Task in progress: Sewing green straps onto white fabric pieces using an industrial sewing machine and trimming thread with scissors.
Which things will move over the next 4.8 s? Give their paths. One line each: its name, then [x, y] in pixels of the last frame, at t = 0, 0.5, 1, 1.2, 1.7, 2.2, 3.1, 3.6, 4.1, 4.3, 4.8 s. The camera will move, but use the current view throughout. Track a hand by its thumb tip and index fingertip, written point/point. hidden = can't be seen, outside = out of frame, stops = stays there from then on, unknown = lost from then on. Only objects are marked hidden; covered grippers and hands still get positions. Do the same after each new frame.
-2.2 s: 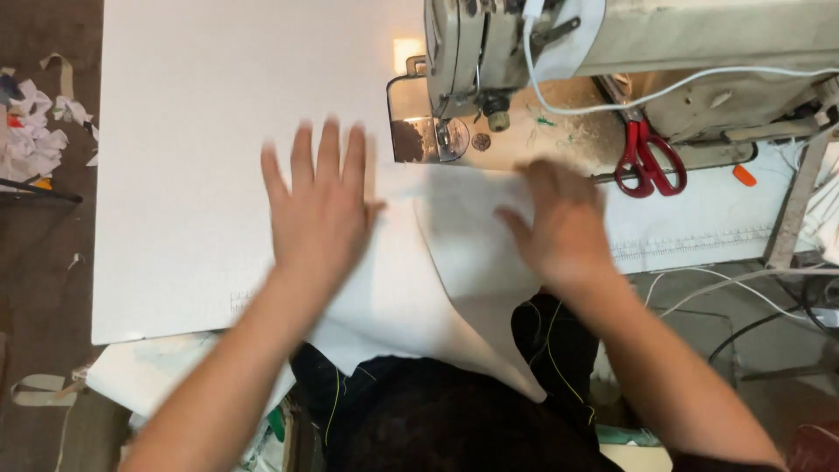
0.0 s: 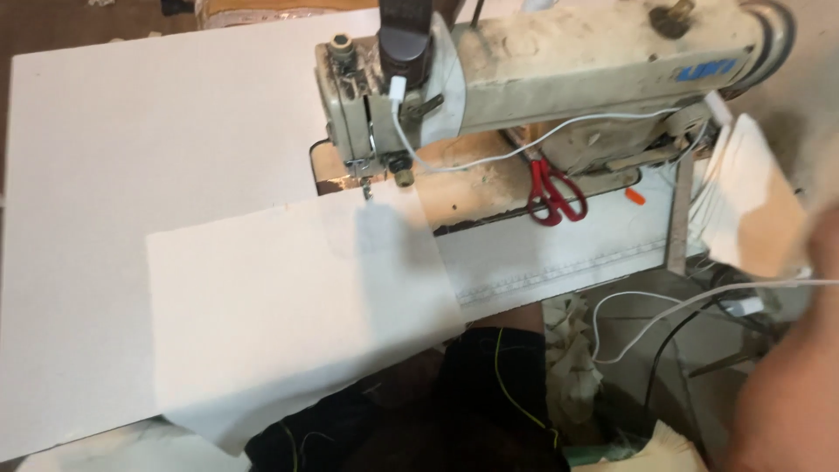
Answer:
small white fabric piece: hidden hidden hidden [495, 415] [363, 339] [358, 314] [343, 329] [346, 286] [332, 323] [346, 322] [351, 343]

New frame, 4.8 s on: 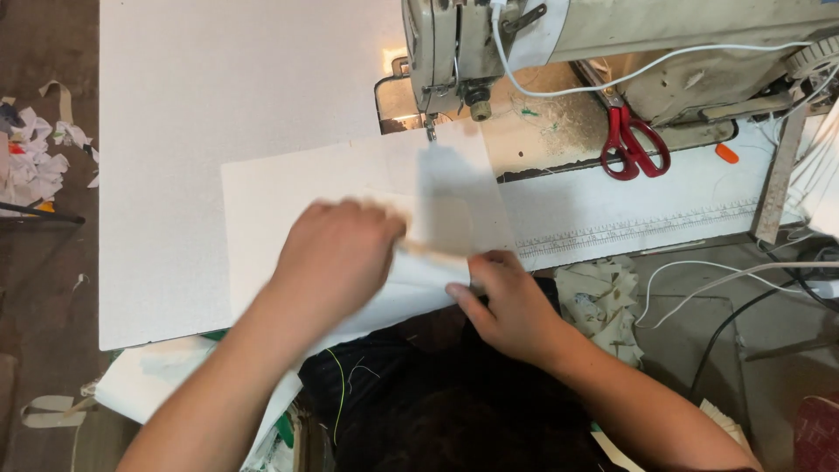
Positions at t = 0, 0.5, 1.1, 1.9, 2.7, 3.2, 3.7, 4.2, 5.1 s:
small white fabric piece: [406, 275] [414, 256] [427, 260] [422, 266] [425, 272] [425, 266] [407, 251] [459, 294] [475, 286]
orange tailor's chalk: [726, 153] [726, 153] [726, 153] [726, 153] [726, 153] [726, 153] [726, 153] [726, 153] [574, 226]
left hand: [383, 246]/[389, 250] [431, 230]/[432, 215] [436, 255]/[424, 215] [404, 234]/[407, 233] [421, 238]/[424, 222] [402, 225]/[394, 214] [384, 204]/[371, 184] [511, 258]/[511, 242] [507, 235]/[511, 232]
right hand: [450, 292]/[458, 269] [455, 228]/[456, 202] [465, 227]/[456, 216] [454, 235]/[443, 221] [449, 251]/[452, 243] [477, 251]/[484, 231] [477, 215]/[477, 207] [515, 258]/[516, 252] [576, 235]/[582, 215]

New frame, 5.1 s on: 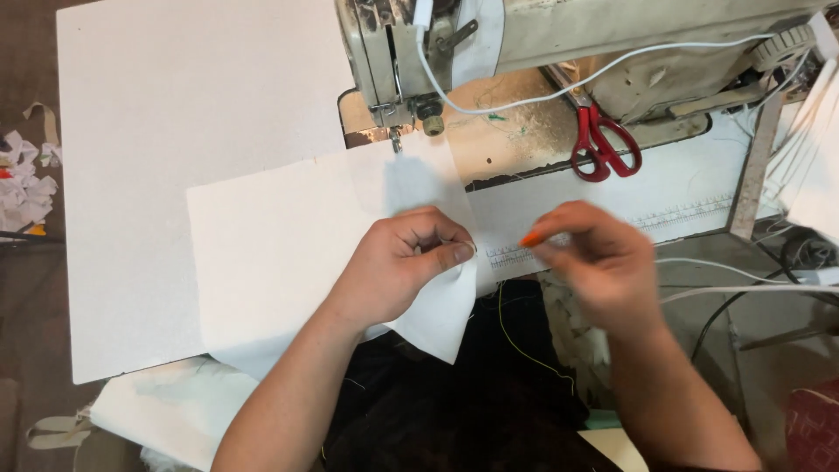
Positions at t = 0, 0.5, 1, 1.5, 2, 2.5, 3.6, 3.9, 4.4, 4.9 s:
large white fabric panel: [328, 252] [328, 252] [328, 252] [328, 252] [328, 252] [373, 287] stops
small white fabric piece: [435, 304] [439, 316] [433, 332] [357, 409] [351, 228] [380, 258] [376, 256] stops
orange tailor's chalk: [534, 237] [492, 252] [633, 191] [726, 150] stops
left hand: [466, 250]/[470, 247] [476, 255]/[482, 249] [437, 310]/[470, 296] [359, 410]/[356, 308] [286, 206]/[278, 189] [321, 222]/[317, 214] [304, 216]/[335, 171] [308, 219]/[326, 171] [306, 220]/[325, 170] [434, 222]/[434, 203]
right hand: [538, 246]/[541, 226] [494, 259]/[497, 247] [717, 157]/[732, 139] [432, 333]/[429, 329] [405, 181]/[409, 167] [456, 200]/[463, 191] [450, 201]/[449, 182] [448, 209]/[447, 191] [444, 211]/[444, 196] [451, 218]/[450, 186]

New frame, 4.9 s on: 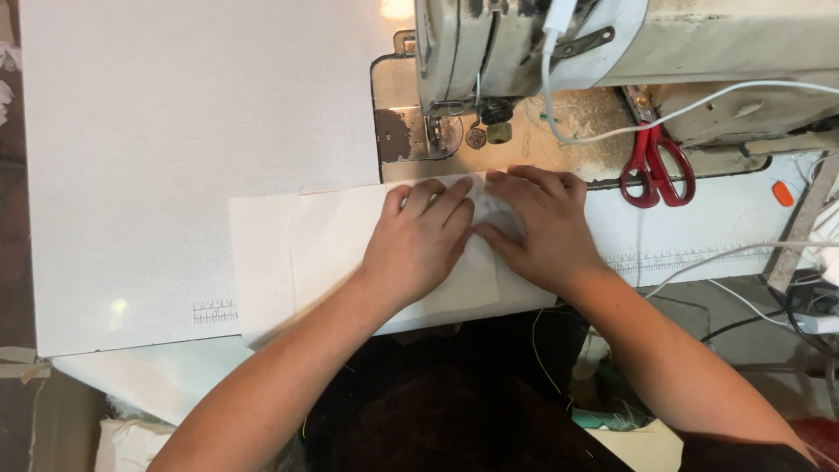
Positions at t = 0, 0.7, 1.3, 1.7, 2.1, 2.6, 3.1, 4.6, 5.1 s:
large white fabric panel: [391, 288] [348, 248] [345, 244] [353, 256] stops
small white fabric piece: [393, 252] [349, 209] stops
green strap: hidden hidden hidden hidden hidden hidden hidden [345, 424] [314, 403]
left hand: [464, 226]/[467, 204] [432, 198]/[431, 163] [471, 377]/[480, 299] [394, 255]/[376, 190] [274, 149]/[268, 142] [262, 151]/[256, 143] [1, 372]/outside unknown
right hand: [482, 222]/[486, 188] [440, 192]/[444, 140] [477, 213]/[471, 172] [433, 293]/[431, 223] [435, 293]/[435, 227] [436, 290]/[437, 226] [441, 289]/[445, 218] [492, 383]/[501, 387] [526, 353]/[520, 361]

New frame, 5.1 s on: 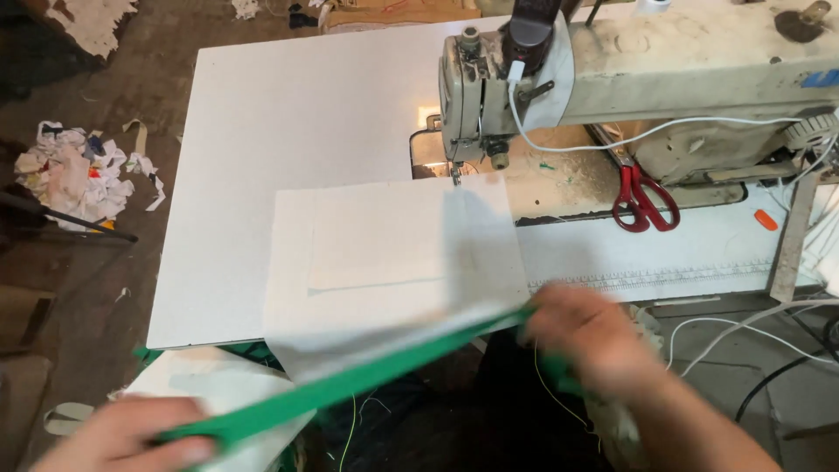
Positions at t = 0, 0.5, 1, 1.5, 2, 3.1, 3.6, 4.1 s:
small white fabric piece: [396, 236] [396, 236] [396, 236] [396, 236] [396, 236] [385, 235] [380, 241] [380, 242]
green strap: [361, 378] [399, 463] [386, 314] [408, 375] [390, 343] [460, 260] stops
left hand: [206, 447]/[208, 457] [197, 431]/[188, 428] [373, 291]/[367, 298] [370, 358]/[384, 350] [381, 353]/[375, 321] [447, 180]/[447, 179] [450, 189]/[448, 186] [448, 192]/[448, 190]
right hand: [536, 323]/[532, 334] [387, 463]/[354, 402] [410, 316]/[405, 337] [427, 362]/[405, 343] [415, 363]/[406, 381] [462, 255]/[456, 245] [466, 275]/[461, 262] [468, 277]/[461, 265]

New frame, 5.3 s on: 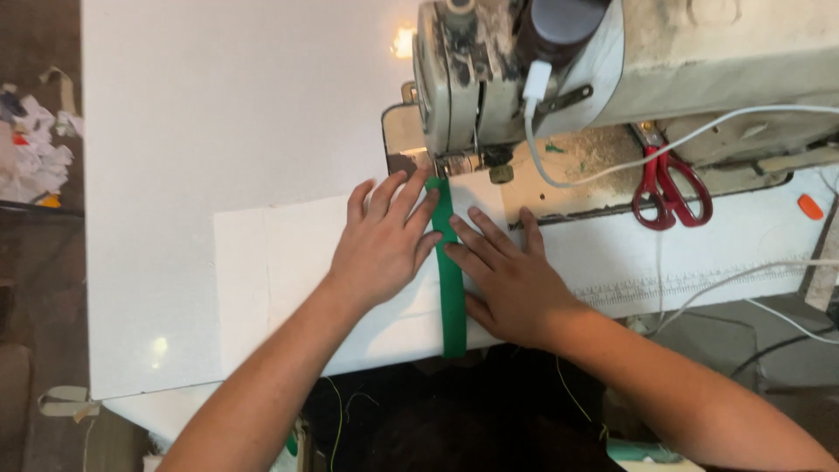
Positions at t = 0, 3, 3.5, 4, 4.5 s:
large white fabric panel: [367, 288] [359, 271] stops
small white fabric piece: [361, 256] [354, 240] stops
green strap: [451, 273] [443, 262] [468, 297] [525, 283] [520, 286]
left hand: [440, 232]/[438, 195] [452, 346]/[435, 331] [497, 408]/[497, 420] [419, 250]/[421, 237] [430, 349]/[425, 345]
right hand: [461, 293]/[447, 248] outside/[838, 336] [482, 328]/[478, 316] [520, 271]/[503, 252] [523, 267]/[506, 254]

